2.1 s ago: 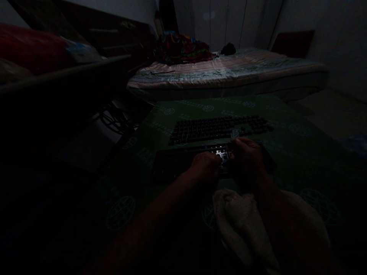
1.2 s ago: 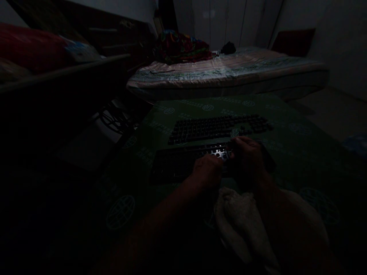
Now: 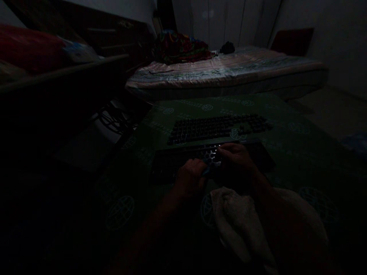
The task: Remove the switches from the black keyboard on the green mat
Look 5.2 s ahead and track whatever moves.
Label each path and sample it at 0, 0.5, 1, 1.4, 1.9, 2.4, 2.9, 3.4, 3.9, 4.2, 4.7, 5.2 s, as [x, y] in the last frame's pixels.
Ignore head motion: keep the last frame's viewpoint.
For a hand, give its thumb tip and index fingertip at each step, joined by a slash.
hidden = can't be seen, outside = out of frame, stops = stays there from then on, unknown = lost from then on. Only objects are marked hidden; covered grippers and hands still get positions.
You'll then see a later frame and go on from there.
small blue-handled tool: [206, 170] [204, 167] [205, 169] [203, 170] [202, 168] [203, 170] [202, 171] [199, 175] [202, 175] [199, 177] stops
left hand: [203, 176]/[206, 171] [201, 176]/[204, 171] [202, 174]/[203, 173] [201, 173]/[202, 172] [202, 172]/[200, 172] [201, 174]/[199, 174] [201, 175]/[200, 174] [198, 179]/[197, 178] stops
right hand: [218, 150]/[217, 153] [215, 155]/[215, 157] [214, 156]/[214, 159] [213, 161]/[211, 160] [210, 163]/[206, 162] [210, 163]/[206, 164] [210, 164]/[206, 165] [207, 166]/[204, 167] [209, 166]/[207, 166] [207, 167]/[206, 168] [208, 168]/[206, 168] [207, 165]/[204, 165]

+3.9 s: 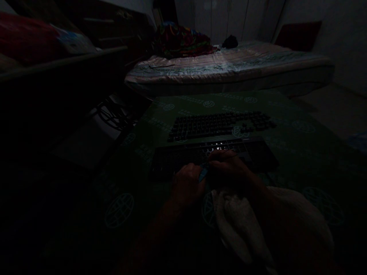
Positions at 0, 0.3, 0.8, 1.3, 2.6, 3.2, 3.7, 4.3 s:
small blue-handled tool: [203, 173] [200, 176] [200, 176] [200, 175] [195, 178] [195, 176] [197, 175] [190, 181]
left hand: [202, 178]/[200, 177] [199, 180]/[198, 180] [200, 180]/[199, 180] [202, 178]/[199, 177] [194, 183]/[196, 184] [193, 187]/[200, 179] [197, 189]/[205, 182] [193, 184]/[196, 180]
right hand: [211, 164]/[209, 164] [209, 166]/[207, 167] [209, 166]/[207, 167] [208, 163]/[206, 164] [205, 167]/[203, 168] [204, 170]/[203, 169] [205, 170]/[204, 170] [196, 173]/[192, 175]

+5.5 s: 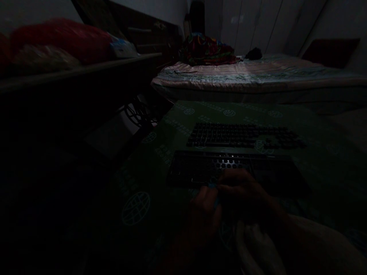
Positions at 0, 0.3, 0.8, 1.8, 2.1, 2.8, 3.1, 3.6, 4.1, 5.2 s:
small blue-handled tool: [214, 191] [215, 191] [216, 195] [217, 195] [217, 192] [213, 197] [217, 198] [217, 194] [217, 191] [202, 170]
left hand: [216, 205]/[220, 198] [219, 205]/[222, 195] [219, 202]/[216, 184] [218, 200]/[221, 191] [217, 198]/[221, 191] [215, 203]/[217, 193] [219, 205]/[220, 192] [217, 201]/[218, 187] [217, 199]/[218, 186] [203, 177]/[203, 174]
right hand: [221, 188]/[219, 189] [221, 184]/[221, 188] [222, 185]/[222, 187] [219, 183]/[220, 186] [220, 183]/[220, 186] [217, 184]/[216, 187] [219, 183]/[218, 186] [213, 176]/[214, 179] [214, 175]/[214, 179] [216, 168]/[217, 173]

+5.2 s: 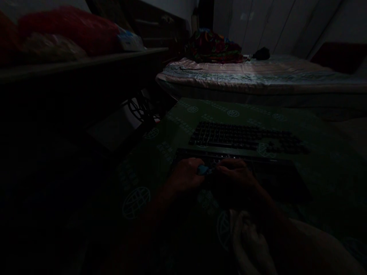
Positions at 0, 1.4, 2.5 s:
small blue-handled tool: [204, 170] [205, 170] [218, 183]
left hand: [204, 176]/[205, 173] [206, 175]/[206, 172] [216, 189]/[217, 184]
right hand: [218, 169]/[218, 173] [221, 172]/[221, 173] [226, 177]/[225, 178]

